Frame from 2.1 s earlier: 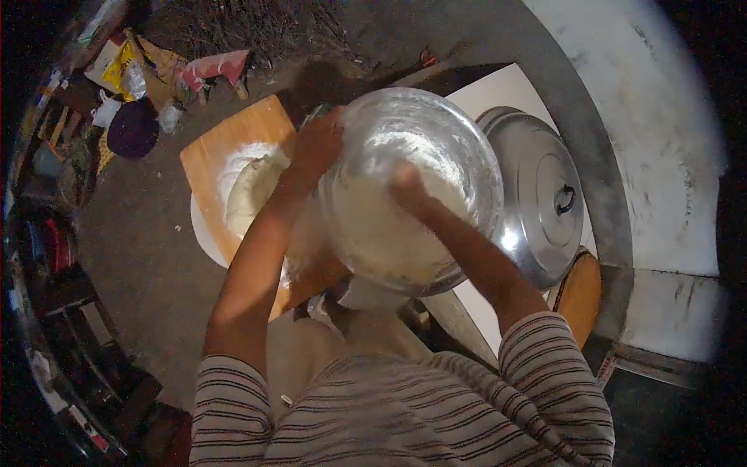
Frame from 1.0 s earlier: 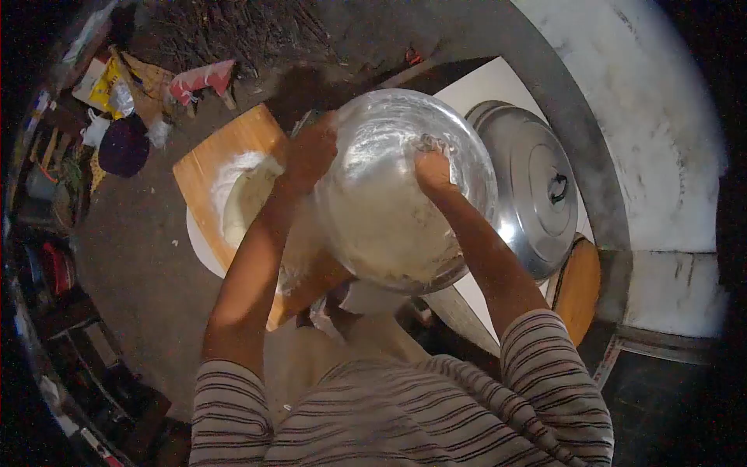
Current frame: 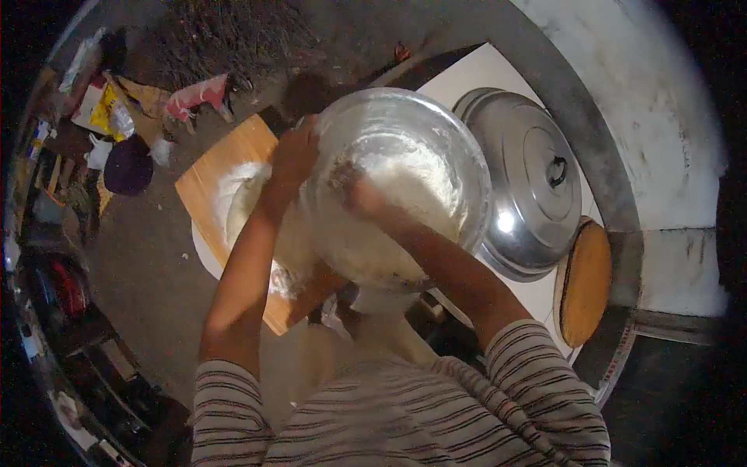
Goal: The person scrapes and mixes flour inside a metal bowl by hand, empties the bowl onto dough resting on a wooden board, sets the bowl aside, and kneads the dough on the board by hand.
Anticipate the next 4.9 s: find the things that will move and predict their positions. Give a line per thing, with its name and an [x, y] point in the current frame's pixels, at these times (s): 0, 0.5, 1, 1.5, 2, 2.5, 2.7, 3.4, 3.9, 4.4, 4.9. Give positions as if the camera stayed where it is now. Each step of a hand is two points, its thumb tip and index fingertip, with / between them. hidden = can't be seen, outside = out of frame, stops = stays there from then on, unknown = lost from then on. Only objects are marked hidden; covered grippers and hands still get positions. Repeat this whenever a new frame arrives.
large metal mixing bowl: [397, 188] [391, 181] [389, 170] [388, 164] [390, 161] [384, 162] [383, 163] [385, 164] [383, 158] stops
left hand: [315, 135]/[313, 118] [316, 112]/[315, 94] [284, 184]/[278, 172] [283, 170]/[286, 165] [279, 163]/[288, 156] [279, 165]/[286, 162] [280, 164]/[284, 161] [275, 167]/[280, 161] [285, 154]/[288, 147] [276, 156]/[276, 143] [277, 143]/[277, 132]
right hand: [350, 184]/[344, 169] [351, 176]/[350, 153] [335, 140]/[340, 133] [309, 169]/[314, 157] [332, 179]/[323, 170] [348, 215]/[341, 208] [302, 204]/[298, 192] [304, 208]/[289, 197] [314, 143]/[310, 135] [337, 222]/[338, 214] [321, 136]/[320, 131]

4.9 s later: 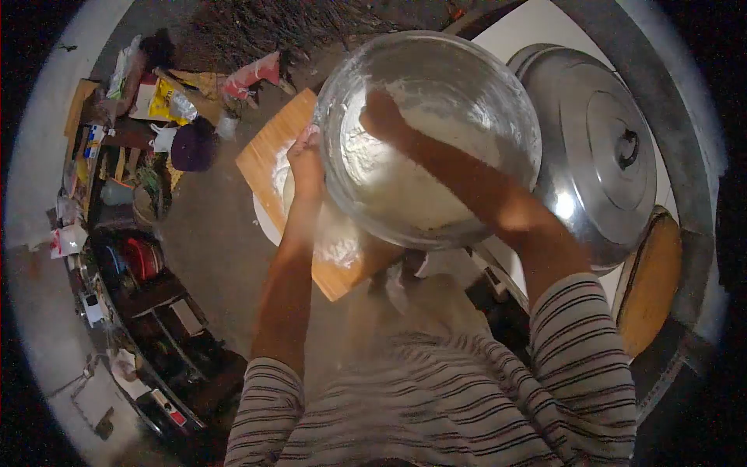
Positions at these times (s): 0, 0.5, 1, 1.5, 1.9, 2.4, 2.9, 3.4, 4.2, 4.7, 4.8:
left hand: [316, 131]/[317, 120] [318, 127]/[323, 115] [324, 138]/[328, 131] [314, 122]/[321, 115] [313, 120]/[325, 115] [316, 116]/[324, 109] [316, 133]/[327, 125] [335, 180]/[338, 167] [319, 158]/[327, 156] [318, 148]/[322, 143] [317, 148]/[320, 142]
right hand: [363, 119]/[363, 113] [358, 184]/[350, 170] [360, 140]/[354, 131] [348, 94]/[358, 80] [348, 142]/[342, 127] [356, 187]/[352, 177] [362, 165]/[363, 162] [413, 220]/[397, 207] [396, 224]/[379, 215] [395, 215]/[394, 208] [374, 195]/[369, 190]

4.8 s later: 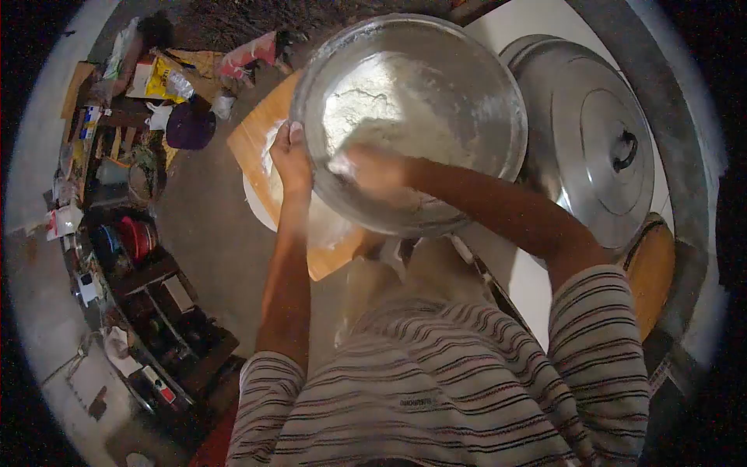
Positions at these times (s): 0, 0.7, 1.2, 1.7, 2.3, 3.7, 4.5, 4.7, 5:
right hand: [353, 176]/[349, 170] [357, 185]/[342, 176] [384, 200]/[365, 192] [427, 222]/[414, 216] [376, 231]/[362, 220] [368, 192]/[362, 184] [352, 183]/[346, 174] [402, 202]/[404, 192] [398, 106]/[402, 98]

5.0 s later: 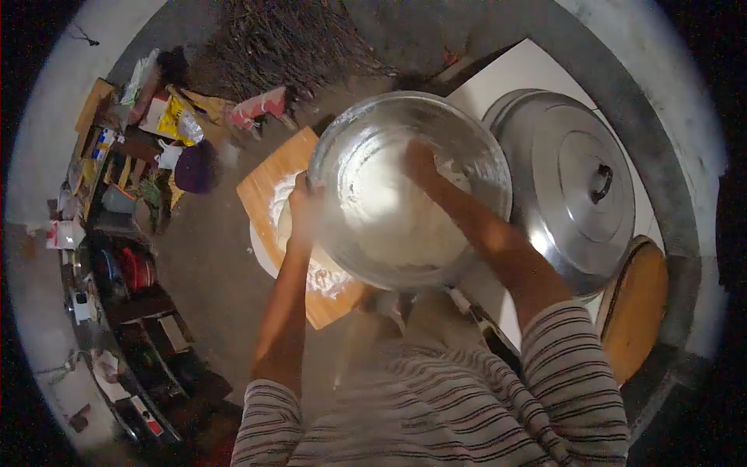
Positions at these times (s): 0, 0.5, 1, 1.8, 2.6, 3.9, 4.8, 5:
right hand: [401, 166]/[404, 160] [346, 210]/[347, 189] [421, 121]/[423, 115] [389, 187]/[388, 178] [417, 210]/[412, 206] [418, 175]/[419, 174] [396, 158]/[398, 147] [360, 200]/[357, 192]

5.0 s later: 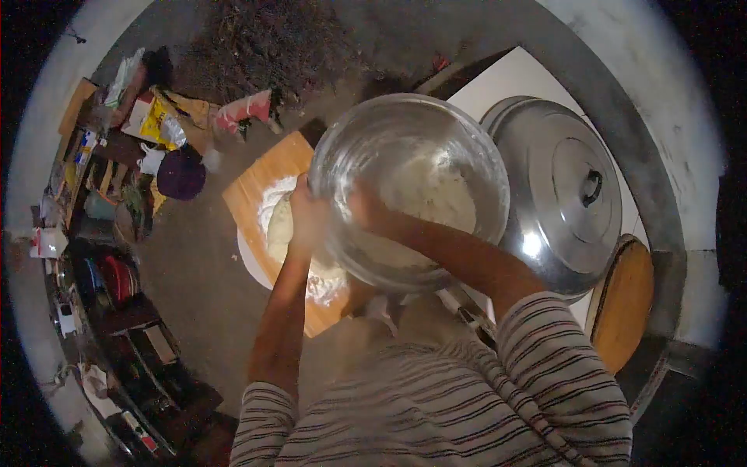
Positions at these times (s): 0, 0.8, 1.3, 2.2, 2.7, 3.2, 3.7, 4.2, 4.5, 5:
left hand: [324, 193]/[320, 175] [317, 153]/[307, 141] [345, 235]/[321, 203] [320, 186]/[319, 175] [317, 186]/[317, 175] [319, 189]/[315, 177] [319, 189]/[315, 175] [320, 182]/[316, 173] [318, 183]/[317, 174] [313, 183]/[314, 176]
right hand: [356, 206]/[352, 198] [428, 195]/[429, 192] [344, 186]/[347, 182] [338, 201]/[335, 187] [327, 197]/[327, 189] [346, 153]/[348, 148] [336, 192]/[336, 178] [368, 249]/[358, 239] [390, 221]/[381, 217] [404, 298]/[394, 287]

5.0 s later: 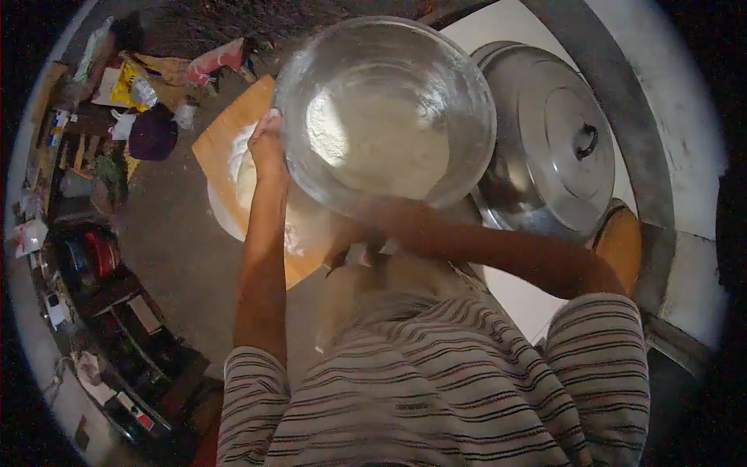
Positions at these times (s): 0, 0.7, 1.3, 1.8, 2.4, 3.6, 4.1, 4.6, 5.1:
left hand: [278, 114]/[280, 108] [279, 119]/[277, 115] [290, 128]/[287, 116] [287, 137]/[290, 117] stops
right hand: [385, 243]/[373, 230] [315, 186]/[315, 181] [352, 203]/[339, 186] [308, 89]/[302, 102] [321, 179]/[321, 180] [377, 163]/[371, 152] [371, 160]/[355, 150] [376, 144]/[365, 137] [355, 125]/[342, 118]

